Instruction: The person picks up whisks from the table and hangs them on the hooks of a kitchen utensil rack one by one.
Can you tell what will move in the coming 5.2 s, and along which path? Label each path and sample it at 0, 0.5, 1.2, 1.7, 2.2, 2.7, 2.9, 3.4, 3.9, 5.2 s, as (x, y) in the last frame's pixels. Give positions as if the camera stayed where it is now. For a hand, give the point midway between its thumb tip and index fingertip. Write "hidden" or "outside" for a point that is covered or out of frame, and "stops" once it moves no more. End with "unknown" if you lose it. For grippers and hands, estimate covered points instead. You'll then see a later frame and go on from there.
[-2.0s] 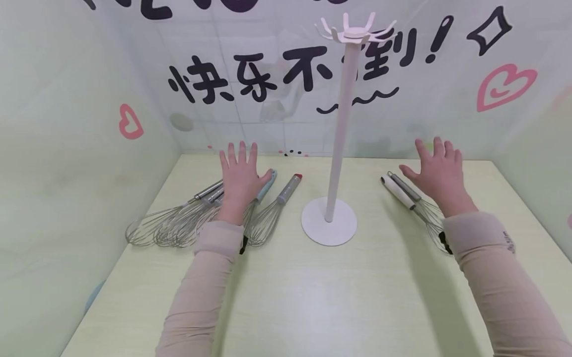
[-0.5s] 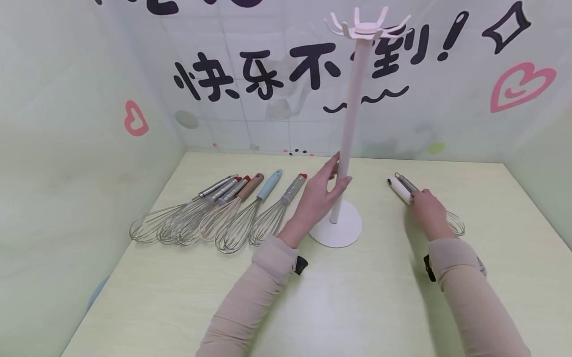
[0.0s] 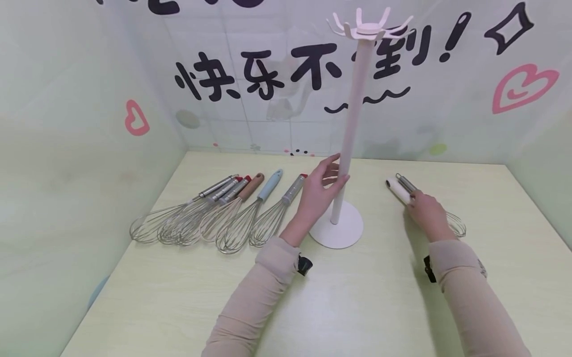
white-handled whisk: (409, 201) (410, 197) (415, 179) (417, 161) (416, 140) (417, 116) (419, 110) (419, 100) (418, 101) (396, 107)
left hand: (336, 165) (336, 158) (340, 148) (341, 150) stops
right hand: (403, 200) (401, 199) (404, 173) (407, 151) (404, 129) (405, 111) (406, 108) (406, 100) (406, 100) (383, 105)

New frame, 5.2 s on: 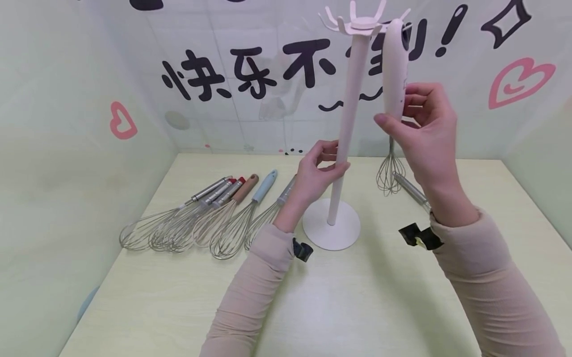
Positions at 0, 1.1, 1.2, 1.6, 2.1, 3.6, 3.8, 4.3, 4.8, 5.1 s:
white-handled whisk: (393, 105) (375, 106) stops
right hand: (380, 104) (381, 113) (389, 113) (406, 134) (415, 160) (410, 190) (411, 192) (411, 196) (410, 201) (413, 197)

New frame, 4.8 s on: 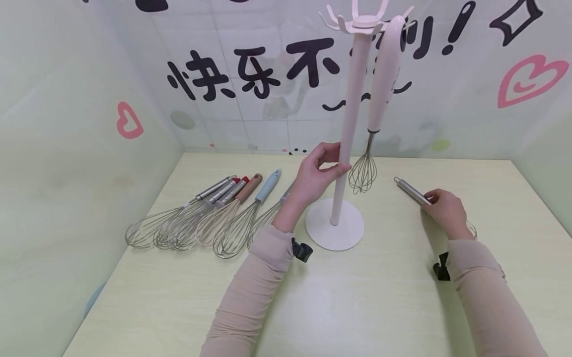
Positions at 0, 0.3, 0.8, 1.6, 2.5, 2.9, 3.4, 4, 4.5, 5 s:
small steel whisk: (428, 204) (432, 200) (438, 175) (440, 135) (445, 98) (438, 94) (427, 92) (418, 94) (410, 97) (402, 99)
right hand: (416, 202) (419, 198) (426, 169) (425, 132) (429, 100) (422, 97) (413, 96) (404, 98) (396, 103) (386, 110)

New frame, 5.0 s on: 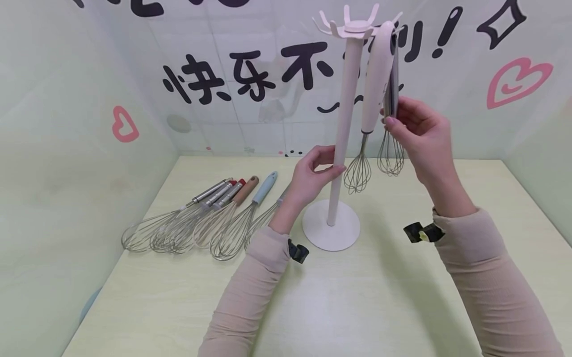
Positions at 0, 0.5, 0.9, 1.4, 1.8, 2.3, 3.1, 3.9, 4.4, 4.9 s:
small steel whisk: (392, 101) (386, 103) (383, 106) (381, 106) (362, 108) stops
left hand: (333, 159) (332, 159) (333, 160) (333, 160) (332, 160) (331, 160) (327, 167) (304, 177) (290, 177) (284, 182)
right hand: (378, 112) (371, 121) (369, 125) (368, 125) (372, 121) (390, 96) (397, 42) (386, 24) (381, 21) (382, 20)

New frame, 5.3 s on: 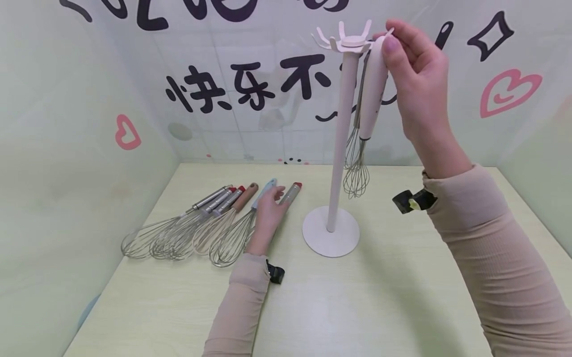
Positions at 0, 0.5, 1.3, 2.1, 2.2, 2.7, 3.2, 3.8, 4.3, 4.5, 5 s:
steel whisk with red tip: (285, 202) (284, 203) (289, 203) (291, 193) (292, 192) (292, 184) (294, 170) (305, 150) (312, 139) (311, 136) (315, 132)
left hand: (280, 194) (278, 200) (278, 202) (282, 189) (282, 186) (282, 172) (280, 155) (280, 139) (285, 131) (287, 128) (291, 124)

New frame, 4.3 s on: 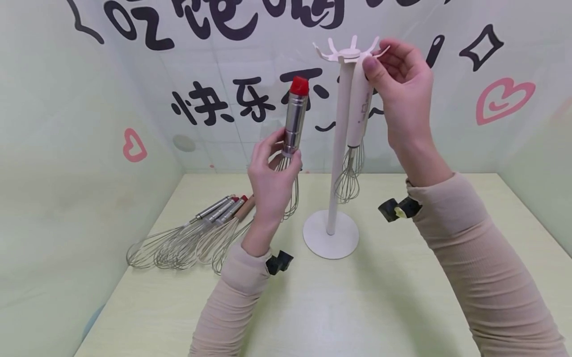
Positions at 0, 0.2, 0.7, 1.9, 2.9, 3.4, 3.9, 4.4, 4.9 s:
steel whisk with red tip: (289, 152) (291, 148) (295, 143) (306, 135) (295, 134) (297, 132) (307, 135) (322, 134) (324, 134)
left hand: (284, 141) (286, 138) (289, 134) (302, 124) (295, 121) (295, 121) (304, 123) (315, 125) (318, 128)
right hand: (363, 52) (363, 53) (359, 55) (355, 59) stops

